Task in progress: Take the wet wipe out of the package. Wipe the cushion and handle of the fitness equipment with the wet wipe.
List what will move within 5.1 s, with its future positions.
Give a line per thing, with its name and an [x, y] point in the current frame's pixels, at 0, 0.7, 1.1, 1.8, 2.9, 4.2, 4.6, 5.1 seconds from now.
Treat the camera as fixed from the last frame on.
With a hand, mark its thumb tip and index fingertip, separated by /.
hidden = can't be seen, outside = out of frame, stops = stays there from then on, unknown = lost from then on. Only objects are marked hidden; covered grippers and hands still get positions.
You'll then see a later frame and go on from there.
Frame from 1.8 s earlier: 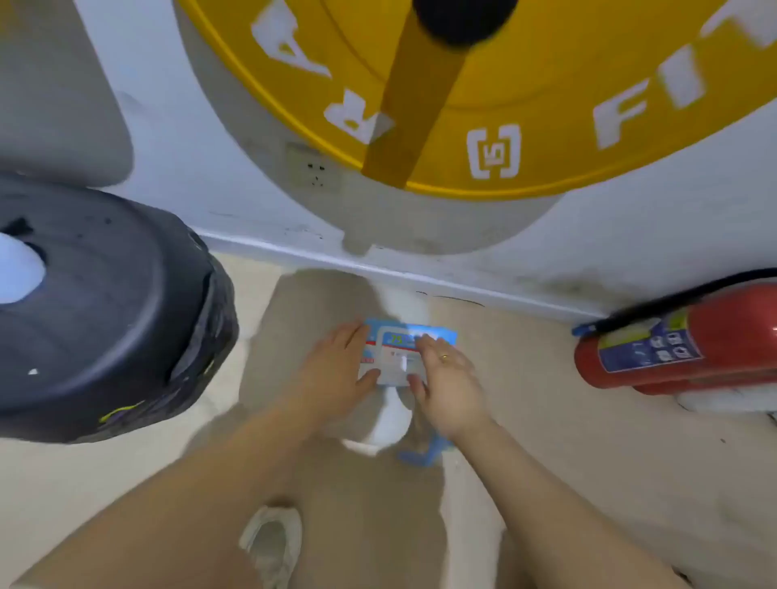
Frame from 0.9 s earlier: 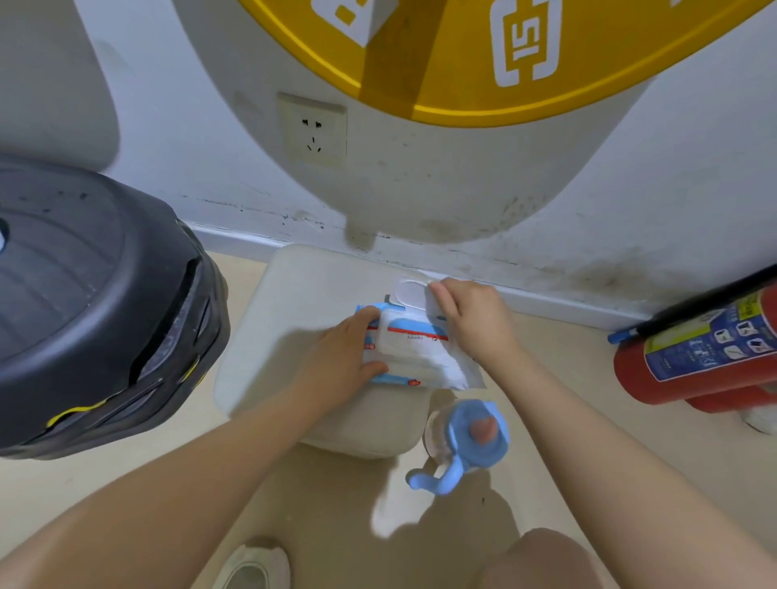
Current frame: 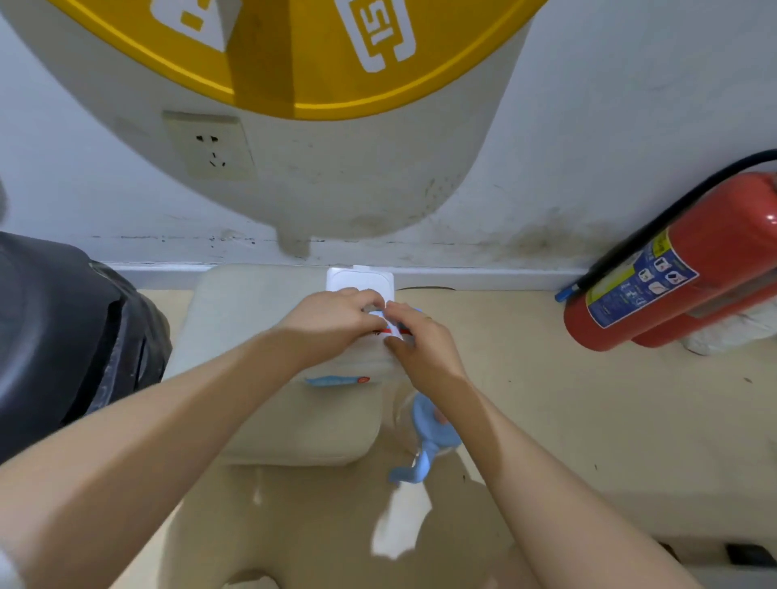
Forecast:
blue and white wet wipe package: [358, 349] [357, 346] [338, 346] [350, 340] [358, 346] [344, 338] stops
white wet wipe: hidden hidden hidden [357, 316] [434, 319] hidden hidden hidden
left hand: [389, 330]/[399, 314] [317, 328]/[331, 328] [297, 336]/[301, 343] [323, 336]/[303, 341] [362, 283]/[364, 279] unknown
right hand: [390, 334]/[379, 308] [387, 339]/[381, 319] [348, 332]/[347, 328] [376, 299]/[370, 308] [448, 288]/[443, 292] unknown

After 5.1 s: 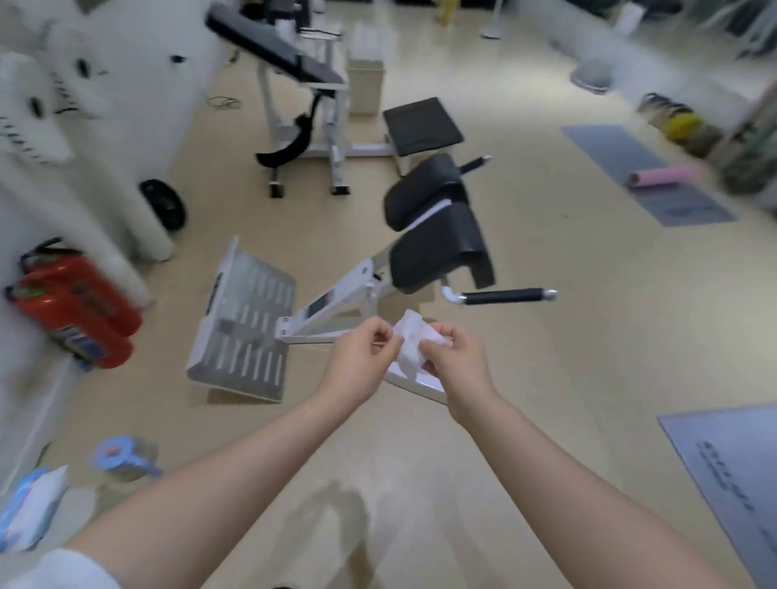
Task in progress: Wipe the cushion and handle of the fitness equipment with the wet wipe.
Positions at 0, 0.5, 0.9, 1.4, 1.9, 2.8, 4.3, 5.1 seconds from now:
white wet wipe: [415, 341] [698, 355] [728, 267] [710, 185] [666, 160] [502, 130] [410, 273] [413, 260]
left hand: [399, 336]/[393, 347] [676, 342]/[689, 337] [711, 277]/[703, 272] [688, 195]/[704, 185] [664, 158]/[657, 160] [498, 139]/[502, 133] [435, 251]/[417, 266] [431, 254]/[416, 269]
right hand: [422, 350]/[418, 335] [708, 355]/[704, 344] [733, 264]/[723, 254] [709, 181]/[710, 178] [661, 146]/[665, 147] [502, 130]/[503, 127] [412, 266]/[410, 280] [418, 251]/[412, 266]

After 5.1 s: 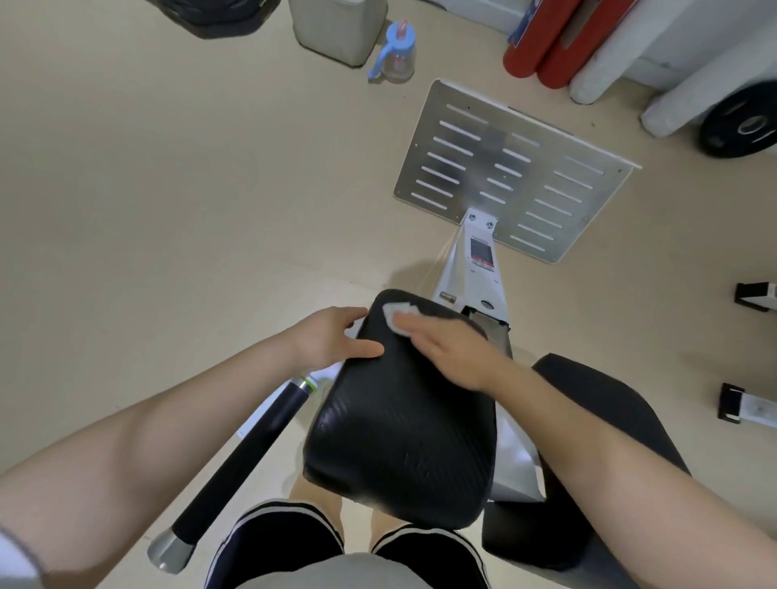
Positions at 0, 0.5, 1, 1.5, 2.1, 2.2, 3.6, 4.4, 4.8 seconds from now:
white wet wipe: [399, 317] [423, 300] [438, 384] [458, 313] [472, 328] [473, 319] [460, 431] [405, 416] [378, 329]
left hand: [384, 347]/[381, 316] [401, 379]/[398, 335] [405, 374]/[386, 336] [438, 384]/[392, 336] [448, 392]/[383, 335] [454, 406]/[383, 337] [405, 390]/[368, 329] [370, 396]/[376, 360] [335, 406]/[357, 365]
right hand: [412, 333]/[394, 314] [431, 308]/[417, 293] [454, 419]/[425, 379] [468, 322]/[449, 313] [484, 346]/[468, 329] [481, 329]/[464, 312] [466, 473]/[446, 413] [393, 467]/[389, 397] [360, 343]/[367, 345]

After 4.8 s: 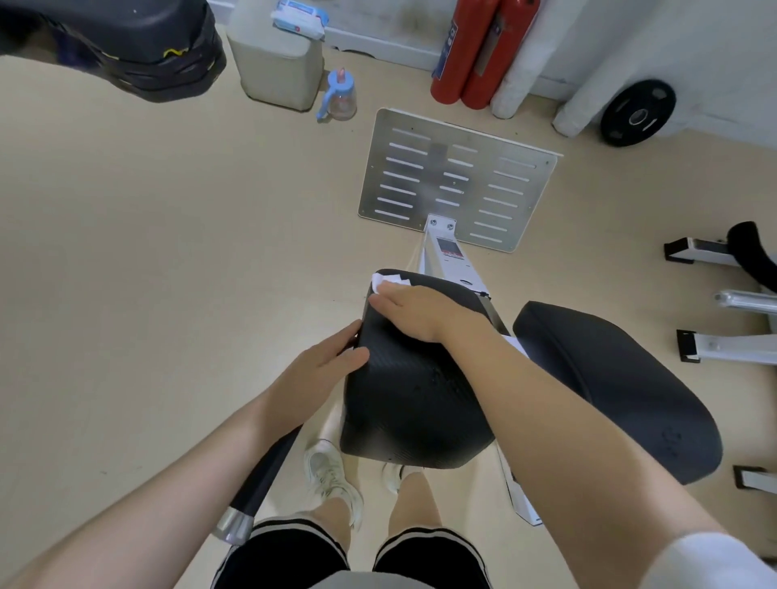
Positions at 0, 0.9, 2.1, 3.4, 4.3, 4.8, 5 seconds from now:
white wet wipe: [387, 284] [413, 350] [499, 382] [387, 397] [385, 411] [408, 412] [374, 420]
left hand: [366, 350]/[377, 315] [331, 321]/[373, 326] [340, 361]/[369, 341] [321, 403]/[350, 370] [328, 438]/[363, 427] [328, 459]/[363, 416] [330, 441]/[356, 406]
right hand: [375, 295]/[379, 304] [370, 402]/[401, 347] [452, 423]/[488, 377] [360, 450]/[380, 394] [347, 434]/[376, 407] [355, 430]/[399, 410] [341, 443]/[363, 418]

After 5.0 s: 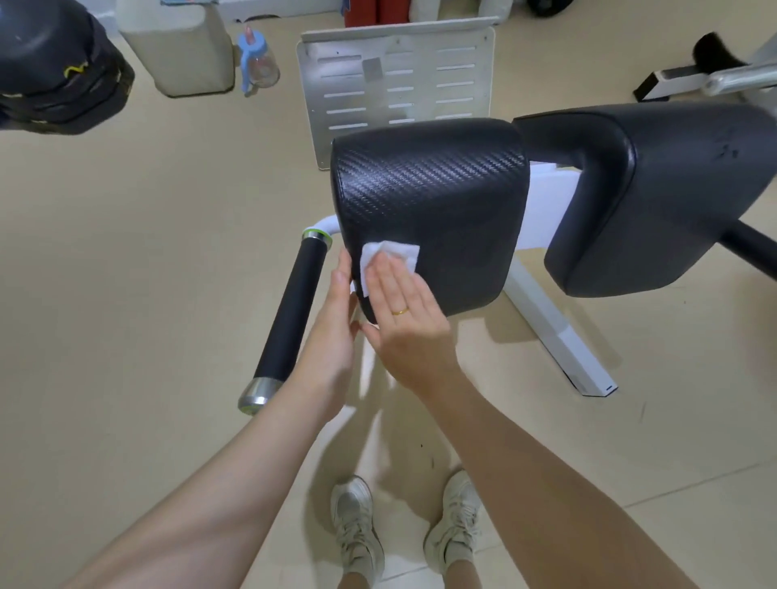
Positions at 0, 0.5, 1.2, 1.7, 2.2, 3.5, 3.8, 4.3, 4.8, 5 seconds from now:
white wet wipe: [388, 261] [487, 251] [474, 287] [486, 267] [440, 228] [323, 156] [324, 147] [332, 150] [332, 157] [336, 150]
left hand: [340, 263]/[360, 236] [357, 264]/[366, 232] [367, 272]/[359, 236] [362, 269]/[358, 235] [379, 252]/[379, 226] [342, 195]/[338, 183] [349, 186]/[333, 183] [348, 147]/[335, 144] [348, 126]/[339, 153] [353, 118]/[343, 126]
right hand: [364, 305]/[375, 257] [443, 296]/[476, 253] [431, 323]/[462, 288] [444, 302]/[477, 268] [410, 292]/[426, 229] [321, 138]/[330, 169] [344, 131]/[325, 170] [325, 136]/[345, 159] [320, 128]/[335, 174] [327, 127]/[340, 162]

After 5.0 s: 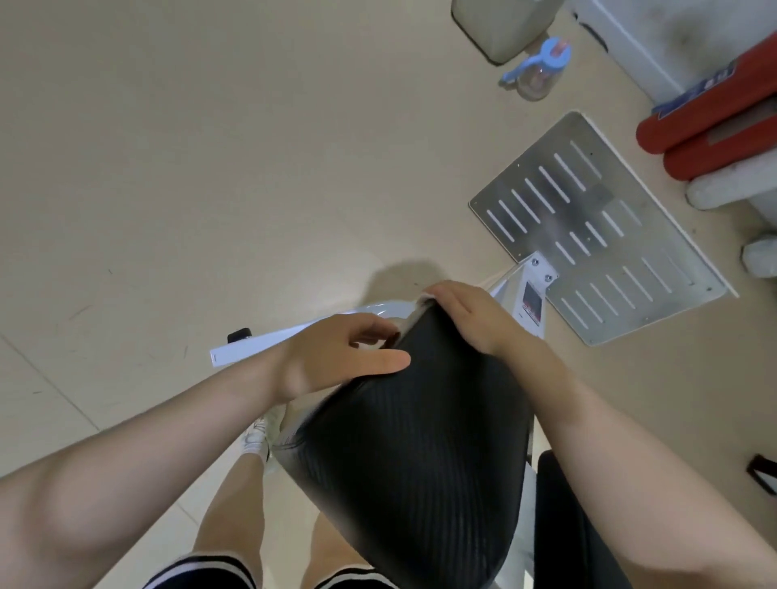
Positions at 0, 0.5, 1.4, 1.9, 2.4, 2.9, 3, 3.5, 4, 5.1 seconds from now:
white wet wipe: [425, 299] [466, 297] [538, 368] [520, 450] [491, 583] outside [449, 588] [432, 573] [343, 545] [299, 406]
left hand: [416, 364]/[415, 342] [433, 354]/[445, 325] [434, 352]/[436, 320] [414, 423]/[419, 370] [389, 441]/[395, 387] [275, 469]/[298, 406] [273, 480]/[311, 419] [279, 494]/[317, 426] [232, 499]/[300, 428] [148, 405]/[196, 380]
right hand: [436, 283]/[421, 304] [484, 291]/[459, 311] [525, 361]/[513, 373] [513, 498]/[489, 508] outside/[492, 556] outside/[468, 566] outside/[466, 563] outside/[435, 553] [357, 550]/[338, 550] [266, 486]/[275, 466]

